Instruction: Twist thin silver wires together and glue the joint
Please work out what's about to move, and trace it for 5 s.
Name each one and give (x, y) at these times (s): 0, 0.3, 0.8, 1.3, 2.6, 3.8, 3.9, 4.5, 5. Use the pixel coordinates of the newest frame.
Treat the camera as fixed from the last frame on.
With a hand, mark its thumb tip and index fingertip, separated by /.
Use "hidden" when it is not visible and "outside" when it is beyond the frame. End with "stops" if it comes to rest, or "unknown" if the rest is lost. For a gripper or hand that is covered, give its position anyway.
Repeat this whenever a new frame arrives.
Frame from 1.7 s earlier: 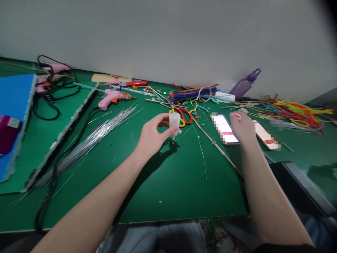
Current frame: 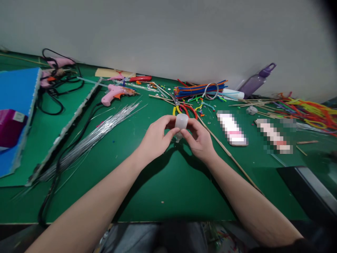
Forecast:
left hand: (179, 129)/(181, 121) (176, 129)/(179, 122) (175, 129)/(178, 125) (173, 130)/(178, 127) (182, 135)/(182, 131) (180, 127)/(177, 121) (181, 126)/(175, 116) (180, 130)/(181, 120) (182, 129)/(181, 118)

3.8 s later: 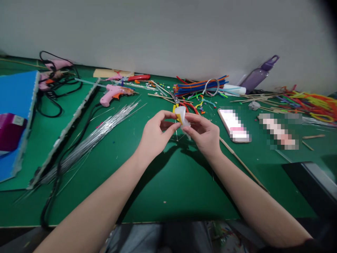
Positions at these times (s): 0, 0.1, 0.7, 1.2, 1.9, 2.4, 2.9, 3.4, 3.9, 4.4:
small white glue bottle with yellow label: (181, 117) (179, 117) (181, 124) (182, 120) (181, 122) (181, 124) (181, 125) (183, 123) (183, 119) (188, 121)
left hand: (180, 125)/(177, 119) (181, 124)/(175, 114) (181, 128)/(181, 118) (182, 127)/(181, 116) (179, 127)/(180, 121) (178, 127)/(179, 123) (178, 127)/(181, 125) (179, 125)/(181, 121) (181, 128)/(179, 123) (187, 131)/(183, 120)
right hand: (184, 128)/(185, 118) (181, 131)/(183, 118) (179, 133)/(174, 122) (179, 134)/(182, 119) (183, 129)/(181, 121) (182, 128)/(182, 124) (183, 128)/(181, 125) (184, 127)/(183, 120) (182, 128)/(188, 111) (190, 125)/(187, 118)

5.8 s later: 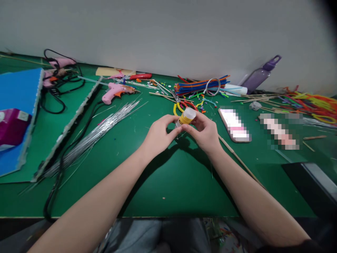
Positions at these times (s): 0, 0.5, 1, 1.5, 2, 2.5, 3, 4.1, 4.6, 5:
small white glue bottle with yellow label: (186, 117) (184, 116) (182, 117) (181, 121) (182, 121) (181, 117) (178, 115) (182, 122) (182, 119) (184, 115)
left hand: (185, 127)/(183, 122) (181, 124)/(183, 114) (180, 126)/(181, 117) (176, 127)/(181, 120) (178, 125)/(180, 120) (176, 122)/(178, 116) (174, 119)/(176, 112) (175, 125)/(179, 123) (178, 123)/(180, 120) (180, 122)/(181, 113)
right hand: (182, 127)/(185, 111) (184, 125)/(182, 112) (183, 126)/(180, 115) (182, 127)/(181, 120) (182, 128)/(180, 118) (243, 123)/(235, 121) (198, 115)/(194, 107) (183, 126)/(180, 125) (182, 126)/(180, 121) (184, 126)/(186, 114)

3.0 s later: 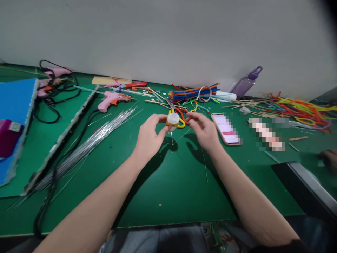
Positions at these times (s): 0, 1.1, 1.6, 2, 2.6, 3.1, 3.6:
small white glue bottle with yellow label: (173, 122) (176, 128) (176, 126) (178, 122) (175, 128) (174, 128) (181, 125)
left hand: (169, 126)/(170, 119) (170, 131)/(174, 129) (172, 129)/(174, 126) (174, 129)/(175, 120) (177, 133)/(179, 124) (177, 132)/(175, 128) (176, 130)/(177, 123)
right hand: (191, 121)/(187, 114) (177, 132)/(175, 132) (177, 132)/(174, 128) (178, 132)/(180, 121) (175, 138)/(175, 125) (174, 136)/(172, 129) (177, 134)/(181, 121)

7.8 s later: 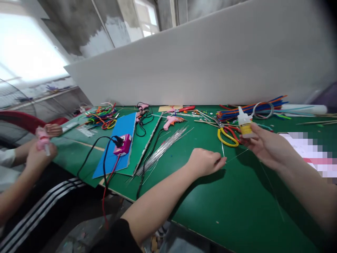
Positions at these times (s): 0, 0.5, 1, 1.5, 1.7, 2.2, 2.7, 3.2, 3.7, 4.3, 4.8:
small white glue bottle with yellow label: (245, 124) (207, 124) (205, 127) stops
left hand: (226, 159)/(214, 164) (234, 174)/(219, 173) (234, 174)/(219, 173) (220, 151)/(217, 155) (220, 157)/(221, 156) (216, 157)/(217, 158) (215, 157)/(216, 158) (214, 155)/(216, 158) (216, 157)/(217, 158) (216, 156)/(214, 159) (220, 160)/(218, 160)
right hand: (248, 126)/(244, 127) (207, 129)/(206, 124) (205, 127)/(213, 114) (254, 146)/(246, 142) (244, 154)/(235, 151) (236, 158)/(230, 158) (234, 158)/(229, 159) (234, 158)/(228, 159) (238, 166)/(232, 162) (233, 164)/(232, 163) (232, 163)/(230, 163)

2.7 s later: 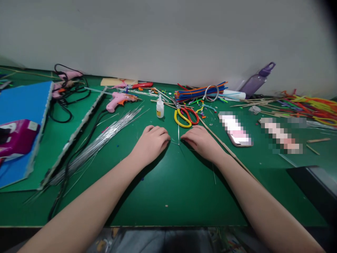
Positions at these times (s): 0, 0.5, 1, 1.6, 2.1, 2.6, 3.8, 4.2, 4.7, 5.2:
left hand: (169, 141)/(170, 141) (167, 139)/(170, 141) (169, 141)/(170, 141) (169, 140)/(168, 143) (172, 144)/(171, 143) (171, 142)/(170, 144) (168, 146)/(173, 148) (170, 146)/(173, 149) stops
right hand: (185, 139)/(181, 141) (185, 140)/(181, 141) (187, 148)/(183, 144) (183, 146)/(182, 146) (183, 146)/(181, 145) (191, 141)/(182, 133) (181, 150)/(177, 150) (181, 150)/(178, 150) (181, 147)/(177, 146) (181, 146)/(179, 145)

